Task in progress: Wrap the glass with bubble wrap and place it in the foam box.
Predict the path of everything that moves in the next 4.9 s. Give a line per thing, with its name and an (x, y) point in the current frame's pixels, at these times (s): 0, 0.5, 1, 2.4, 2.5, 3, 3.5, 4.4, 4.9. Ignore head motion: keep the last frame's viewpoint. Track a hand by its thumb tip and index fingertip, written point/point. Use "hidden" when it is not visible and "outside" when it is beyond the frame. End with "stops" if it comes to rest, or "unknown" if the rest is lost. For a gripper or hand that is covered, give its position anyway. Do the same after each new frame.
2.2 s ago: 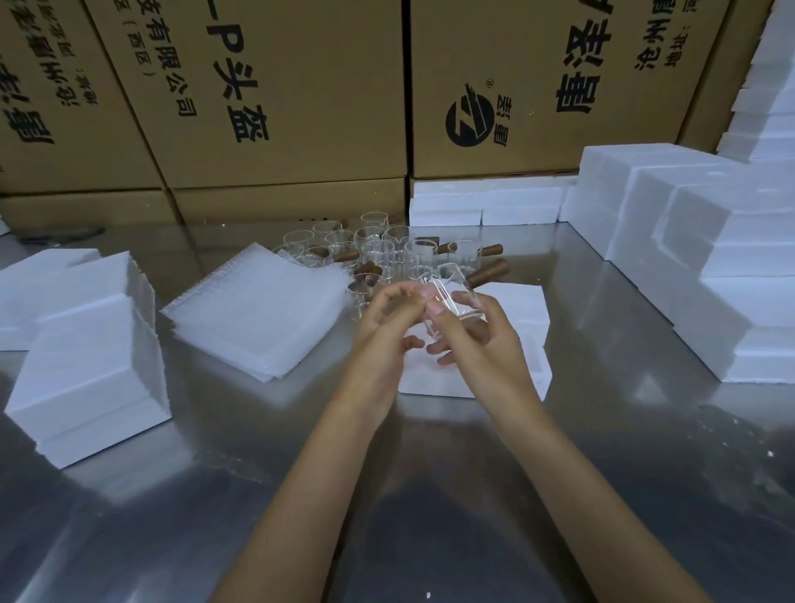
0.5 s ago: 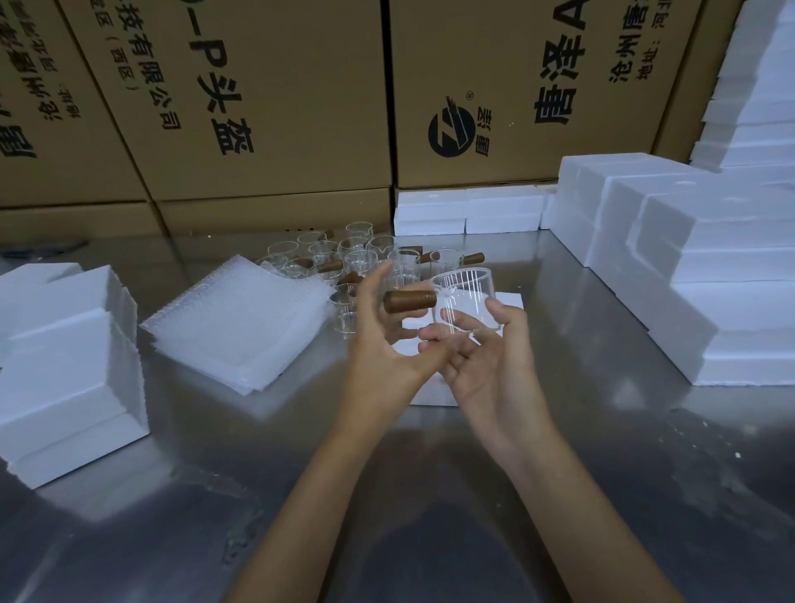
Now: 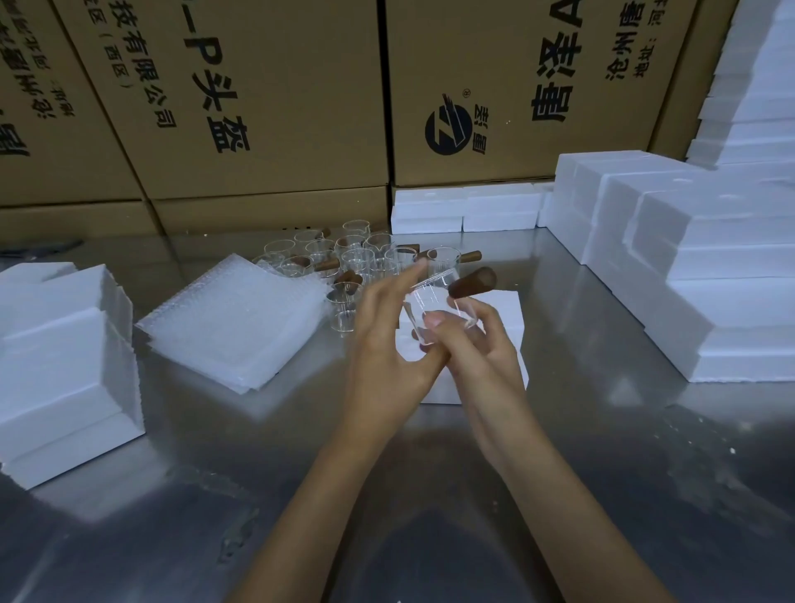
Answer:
glass cup with wooden handle: (440, 308) (437, 316) (435, 306) (464, 286) (462, 284) (446, 271) (423, 295) (489, 275) (449, 294)
bubble wrap sheet: (236, 320) (236, 320) (236, 320) (253, 311) (264, 300) (413, 317) (401, 322) (482, 288) (456, 319)
left hand: (448, 332)/(429, 262) (439, 338)/(435, 283) (436, 334)/(415, 270) (245, 323)/(260, 324) (264, 308)/(276, 310) (405, 316)/(411, 317) (374, 309)/(380, 306) (444, 354)/(449, 363) (374, 289)/(365, 258)
right hand: (429, 318)/(442, 301) (494, 281)/(479, 292) (476, 306)/(470, 302) (483, 318)/(470, 321) (481, 319)/(465, 320) (459, 316)/(447, 311) (446, 330)/(442, 328) (478, 309)/(460, 296) unknown

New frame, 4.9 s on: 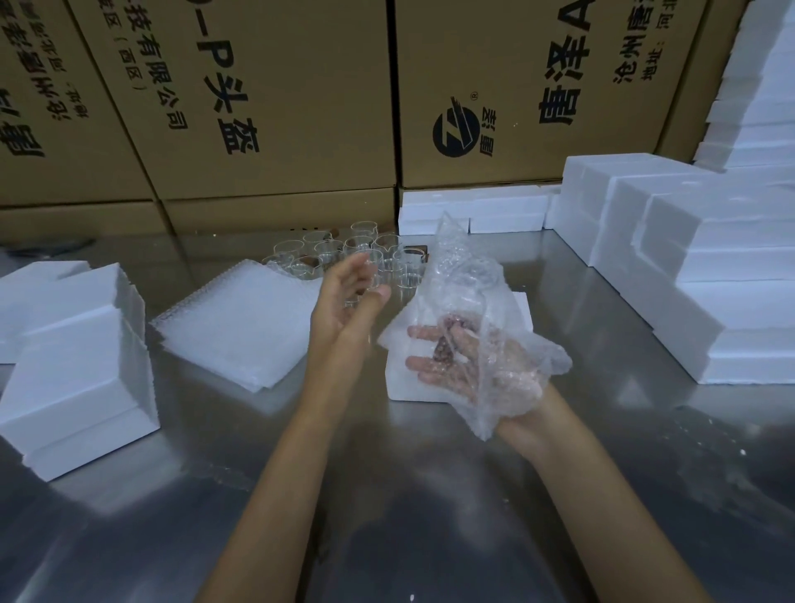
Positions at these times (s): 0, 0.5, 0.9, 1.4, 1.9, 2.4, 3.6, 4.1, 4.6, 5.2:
glass cup with wooden handle: (459, 294) (421, 312) (358, 290) (421, 415) (424, 448) (416, 454) (417, 437) (431, 353) (432, 352) (442, 356)
bubble wrap sheet: (471, 317) (446, 347) (408, 258) (460, 359) (435, 400) (416, 446) (424, 432) (438, 350) (439, 350) (452, 354)
white foam box lid: (491, 311) (491, 311) (491, 311) (491, 311) (491, 311) (491, 311) (491, 311) (491, 311) (491, 311) (474, 299)
left hand: (387, 288)/(378, 257) (432, 314)/(411, 290) (352, 270)/(362, 254) (431, 431)/(411, 349) (414, 418)/(418, 403) (404, 414)/(418, 410) (444, 438)/(411, 382) (439, 363)/(420, 311) (429, 344)/(418, 313) (411, 297)/(431, 304)

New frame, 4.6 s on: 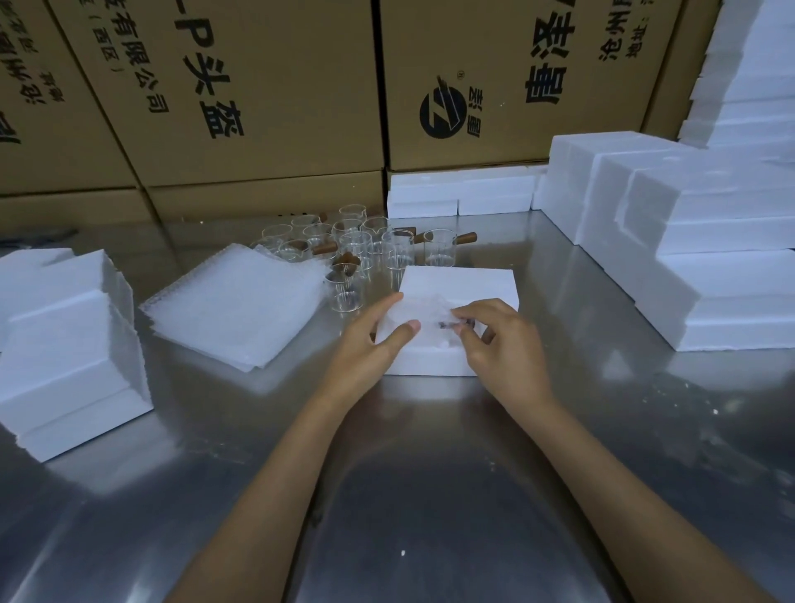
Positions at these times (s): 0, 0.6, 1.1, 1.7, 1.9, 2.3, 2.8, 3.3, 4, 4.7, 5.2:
white foam box base: (445, 352) (445, 352) (445, 352) (445, 352) (452, 353) (446, 363) (311, 426) (194, 419) (179, 427) stops
white foam box lid: (460, 286) (457, 274) (450, 289) (446, 314) (447, 315) (442, 321) (300, 376) (196, 368) (165, 379) stops
left hand: (417, 319)/(406, 290) (399, 274)/(420, 282) (391, 265)/(375, 251) (395, 295)/(398, 290) (393, 299)/(400, 291) (391, 302)/(394, 295) (329, 327)/(338, 293) (309, 340)/(319, 334) (383, 302)/(392, 288) (600, 297)/(592, 287) (706, 278)/(632, 274)
right hand: (464, 324)/(453, 314) (516, 276)/(499, 278) (520, 273)/(526, 277) (498, 290)/(511, 276) (496, 294)/(498, 282) (492, 301)/(492, 292) (352, 365)/(369, 346) (251, 381)/(287, 359) (394, 352)/(406, 328) (643, 293)/(632, 269) (745, 273)/(781, 258)

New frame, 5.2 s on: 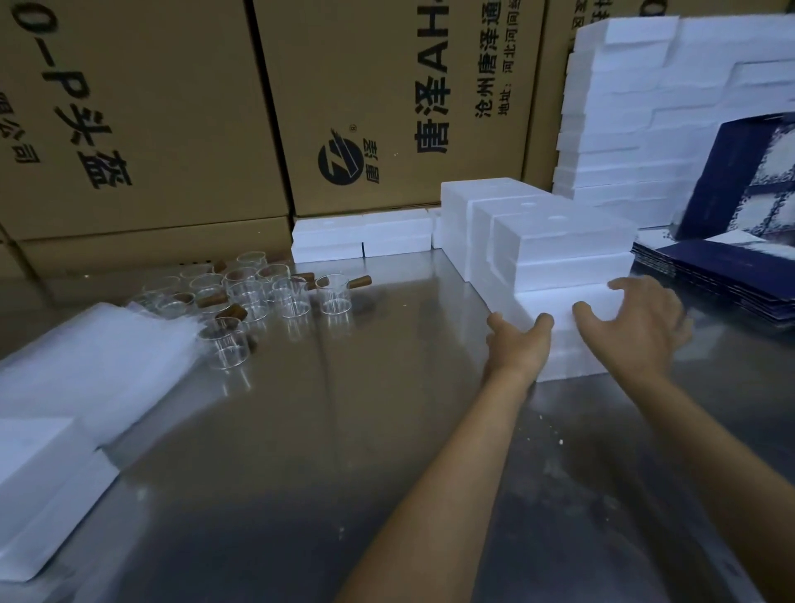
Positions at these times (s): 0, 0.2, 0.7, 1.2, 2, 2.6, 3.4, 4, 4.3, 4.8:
white foam box base: (584, 359) (574, 360) (479, 378) (347, 398) (246, 418) stops
white foam box lid: (584, 315) (572, 316) (478, 331) (358, 345) (328, 340) (323, 341) (268, 347) stops
glass cup with wooden handle: (226, 343) (226, 343) (226, 343) (226, 343) (226, 343) (228, 345) (271, 320) (274, 318) (303, 315) (295, 320)
left hand: (547, 314)/(498, 311) (535, 313)/(501, 309) (416, 322)/(421, 319) (286, 344)/(301, 343) (283, 346)/(282, 348) (224, 346)/(228, 347) (245, 323)/(255, 300) (286, 349)/(261, 289) (290, 340)/(227, 266) (292, 358)/(270, 296)
right hand: (580, 307)/(609, 291) (573, 307)/(605, 299) (481, 326)/(518, 318) (362, 345)/(393, 332) (356, 336)/(361, 329) (360, 332)/(372, 308) (239, 359)/(290, 315) (235, 354)/(294, 309) (292, 328)/(305, 315) (307, 327)/(267, 329)

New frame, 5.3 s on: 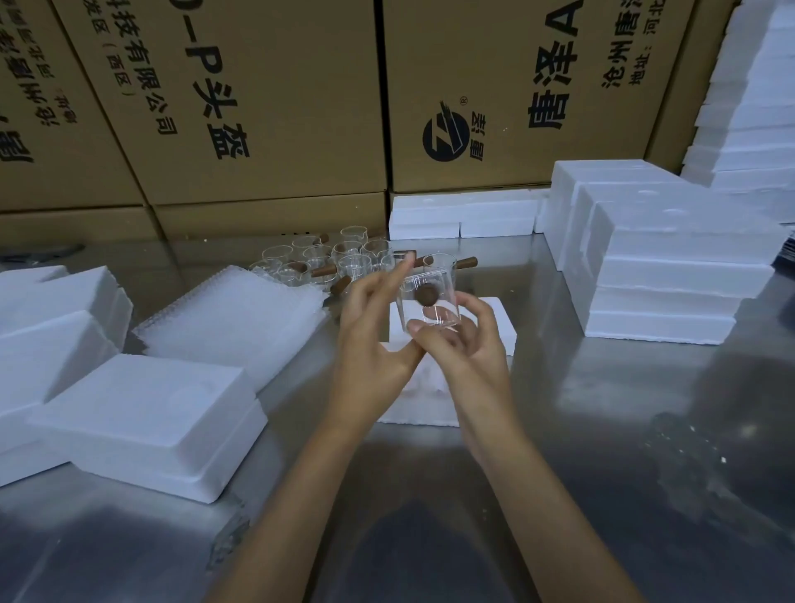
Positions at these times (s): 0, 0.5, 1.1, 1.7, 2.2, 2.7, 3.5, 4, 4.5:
glass cup with wooden handle: (429, 295) (430, 311) (427, 309) (413, 308) (432, 298) (440, 297) (442, 297) (445, 294) (392, 305)
bubble wrap sheet: (231, 321) (231, 321) (231, 321) (231, 321) (231, 321) (231, 321) (230, 317) (254, 306) (375, 324)
left hand: (428, 327)/(409, 257) (438, 336)/(420, 277) (433, 341)/(413, 284) (423, 302)/(406, 299) (391, 295)/(387, 274) (282, 337)/(273, 338) (269, 333)/(274, 339) (255, 292)/(257, 298) (359, 297)/(364, 294)
right hand: (411, 324)/(440, 295) (473, 290)/(470, 288) (462, 314)/(460, 310) (449, 322)/(436, 339) (458, 320)/(446, 329) (462, 319)/(456, 326) (462, 319)/(456, 327) (465, 318)/(459, 325) (419, 332)/(410, 339)

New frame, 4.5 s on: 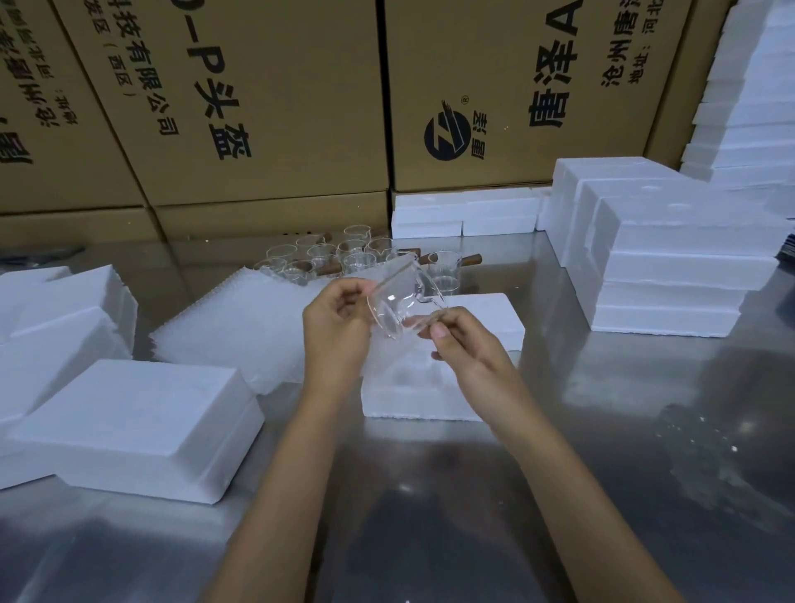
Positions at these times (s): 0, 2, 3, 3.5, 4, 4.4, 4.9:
glass cup with wooden handle: (405, 300) (423, 294) (430, 332) (428, 437) (426, 424) (421, 426) (419, 428)
bubble wrap sheet: (391, 317) (481, 342) (471, 318) (449, 406) (425, 390) (417, 420) (414, 440)
left hand: (370, 293)/(375, 289) (444, 296)/(401, 271) (440, 361)/(424, 303) (442, 459)/(428, 400) (428, 397)/(435, 389) (413, 411)/(421, 383) (412, 414)/(419, 412)
right hand: (432, 327)/(422, 333) (463, 356)/(447, 343) (477, 312)/(477, 309) (474, 387)/(481, 397) (453, 394)/(456, 368) (438, 424)/(452, 432) (455, 425)/(427, 424)

